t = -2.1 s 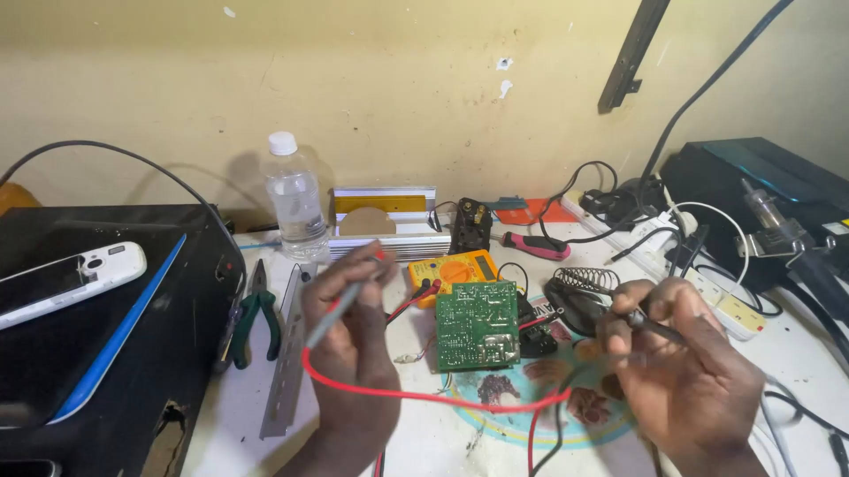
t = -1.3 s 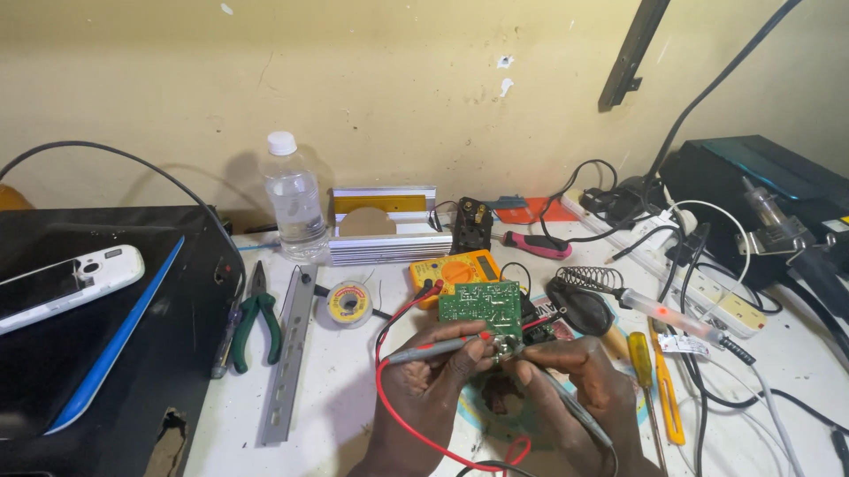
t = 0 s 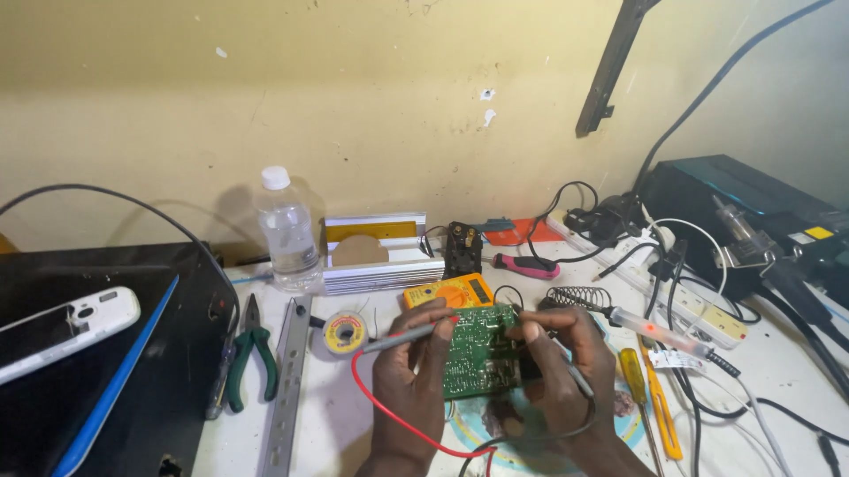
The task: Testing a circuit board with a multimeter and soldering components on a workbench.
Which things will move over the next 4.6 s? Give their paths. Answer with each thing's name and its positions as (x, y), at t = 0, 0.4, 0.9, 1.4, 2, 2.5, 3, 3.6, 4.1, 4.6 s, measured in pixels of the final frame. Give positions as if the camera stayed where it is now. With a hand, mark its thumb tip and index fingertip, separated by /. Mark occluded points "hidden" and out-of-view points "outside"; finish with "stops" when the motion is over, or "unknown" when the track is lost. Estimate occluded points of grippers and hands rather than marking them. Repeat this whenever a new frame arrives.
grey multimeter probe with black lead: (566, 364) (521, 374) (525, 374) (524, 379) (524, 375) (527, 376) (539, 378) stops
right hand: (534, 328)/(526, 320) (492, 352)/(493, 346) (494, 352)/(494, 343) (493, 359)/(491, 355) (493, 357)/(491, 350) (494, 357)/(493, 351) (510, 354)/(506, 337) (495, 355)/(502, 357) stops

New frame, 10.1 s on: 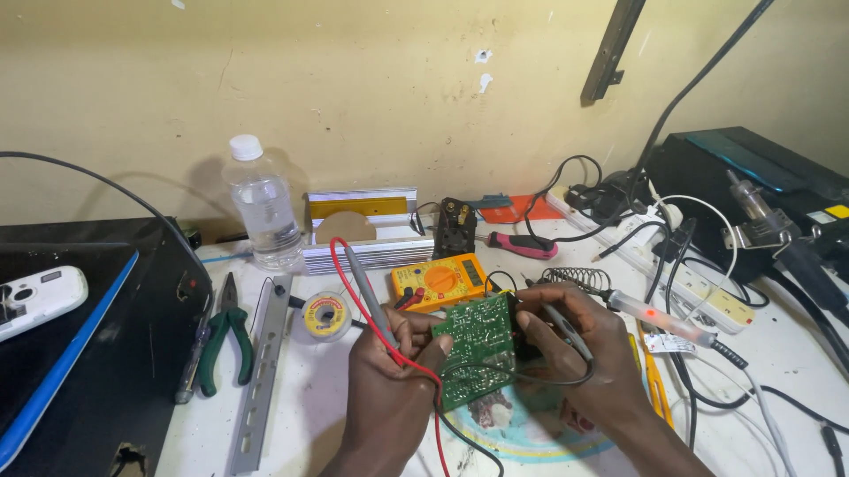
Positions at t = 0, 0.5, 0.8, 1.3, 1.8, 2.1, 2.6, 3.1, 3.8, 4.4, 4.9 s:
green circuit board: (475, 350) (449, 342) (448, 339) (449, 363) (468, 362) (465, 366) (472, 364) (485, 345) (480, 402) (479, 429) (475, 425)
grey multimeter probe with red lead: (370, 299) (329, 291) (322, 294) (338, 289) (368, 311) (368, 321) (442, 451) (446, 452) (410, 412) (407, 393) (397, 378)
grey multimeter probe with black lead: (562, 326) (536, 342) (536, 341) (544, 390) (637, 327) (642, 327) (558, 362) (592, 349) (561, 334) (538, 354) (542, 347)
left hand: (445, 341)/(408, 354) (412, 316)/(378, 334) (404, 316)/(361, 338) (415, 331)/(371, 336) (436, 336)/(397, 347) (391, 326)/(405, 343) (475, 387)/(460, 383) (466, 399)/(458, 394) (474, 367)/(425, 383) (467, 376)/(423, 366) (461, 360)/(474, 339)
right hand: (524, 317)/(516, 304) (519, 359)/(506, 314) (531, 354)/(512, 314) (553, 389)/(535, 363) (589, 324)/(583, 307) (657, 281)/(608, 329) (535, 395)/(516, 350) (534, 356)/(540, 335) (522, 338)/(529, 317) (484, 362)/(504, 331) (492, 339)/(505, 328)

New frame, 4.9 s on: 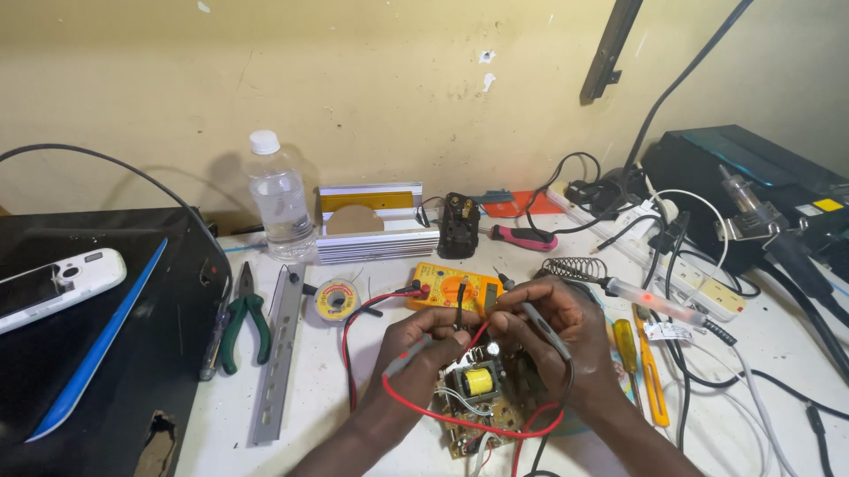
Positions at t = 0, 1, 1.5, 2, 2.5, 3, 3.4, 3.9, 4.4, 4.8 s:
grey multimeter probe with red lead: (407, 355) (415, 360) (421, 378) (426, 378) (413, 366) (413, 361) (419, 354) (410, 356) (453, 410) (480, 430)
grey multimeter probe with black lead: (543, 325) (520, 340) (524, 314) (506, 327) (526, 333) (510, 349) (568, 324) (563, 319) (552, 329) (546, 332)
left hand: (467, 337)/(479, 319) (460, 345)/(477, 334) (468, 332)/(488, 322) (448, 348)/(480, 331) (460, 349)/(479, 326) (452, 352)/(475, 339) (454, 349)/(467, 334) (452, 341)/(444, 341) (488, 337)/(481, 332) (481, 397)/(473, 370)
right hand: (496, 318)/(508, 308) (461, 340)/(483, 324) (480, 297)/(473, 304) (458, 306)/(458, 308) (477, 340)/(477, 309) (471, 337)/(470, 332) (516, 311)/(520, 296) (529, 333)/(523, 299) (528, 326)/(524, 310) (541, 328)/(524, 317)

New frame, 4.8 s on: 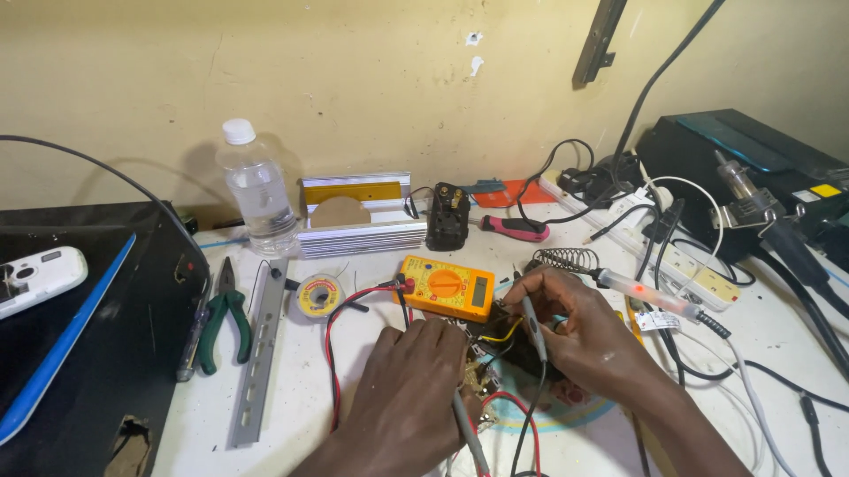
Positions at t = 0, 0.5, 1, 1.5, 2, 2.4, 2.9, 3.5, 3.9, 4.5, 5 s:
green circuit board: (474, 382) (459, 369) (457, 364) (454, 367) (451, 362) (456, 360) (463, 362) (459, 366) (460, 372) stops
grey multimeter probe with red lead: (466, 428) (440, 404) (430, 404) (436, 410) (435, 397) (441, 403) (451, 410) (442, 411) (445, 412) stops
grey multimeter probe with black lead: (533, 326) (530, 334) (531, 333) (522, 347) (572, 306) (589, 303) (570, 326) (522, 356) (513, 352) (519, 354) (522, 354)
left hand: (466, 394)/(458, 367) (450, 383)/(427, 366) (441, 374)/(418, 366) (443, 380)/(428, 365) (436, 381)/(423, 364) (432, 362)/(445, 345) (444, 356)/(446, 366) (420, 385)/(426, 382) (444, 347)/(437, 367) (444, 347)/(436, 368) (435, 351)/(434, 369)
right hand: (528, 322)/(510, 310) (518, 318)/(507, 317) (517, 332)/(514, 314) (539, 333)/(503, 328) (541, 305)/(546, 282) (536, 307)/(553, 281) (517, 326)/(526, 314) (496, 354)/(487, 351) (498, 357)/(483, 340) (497, 353)/(483, 344) (483, 354)/(485, 342)

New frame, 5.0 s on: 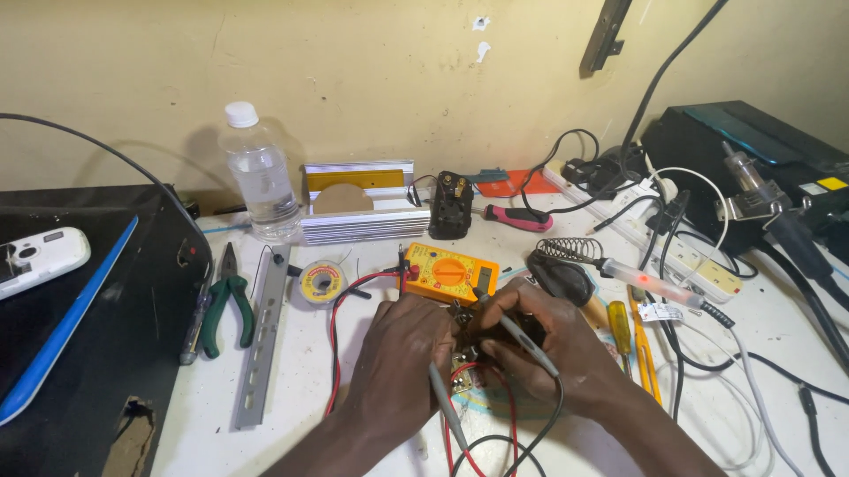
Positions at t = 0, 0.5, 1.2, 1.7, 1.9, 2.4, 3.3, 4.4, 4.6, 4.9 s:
green circuit board: (464, 360) (462, 361) (466, 357) (465, 359) (465, 357) (471, 357) (453, 349) stops
grey multimeter probe with red lead: (446, 404) (447, 406) (451, 409) (452, 406) (442, 397) (451, 434) (435, 356) (449, 415) (448, 416) (444, 419)
grey multimeter probe with black lead: (525, 342) (514, 348) (515, 330) (516, 328) (525, 325) (532, 340) (530, 337) (536, 363) (502, 407) (506, 398)
left hand: (438, 339)/(437, 356) (442, 331)/(447, 347) (439, 345)/(448, 347) (438, 346)/(448, 347) (455, 329)/(440, 343) (420, 405)/(447, 378) (408, 364)/(395, 357) (385, 402)/(411, 395) stops
right hand: (486, 341)/(489, 330) (474, 349)/(479, 337) (472, 340)/(479, 317) (471, 336)/(481, 320) (480, 338)/(492, 312) (487, 336)/(478, 334) (484, 329)/(477, 330) (473, 354)/(480, 353) (448, 391)/(447, 395) (475, 375)/(459, 406)

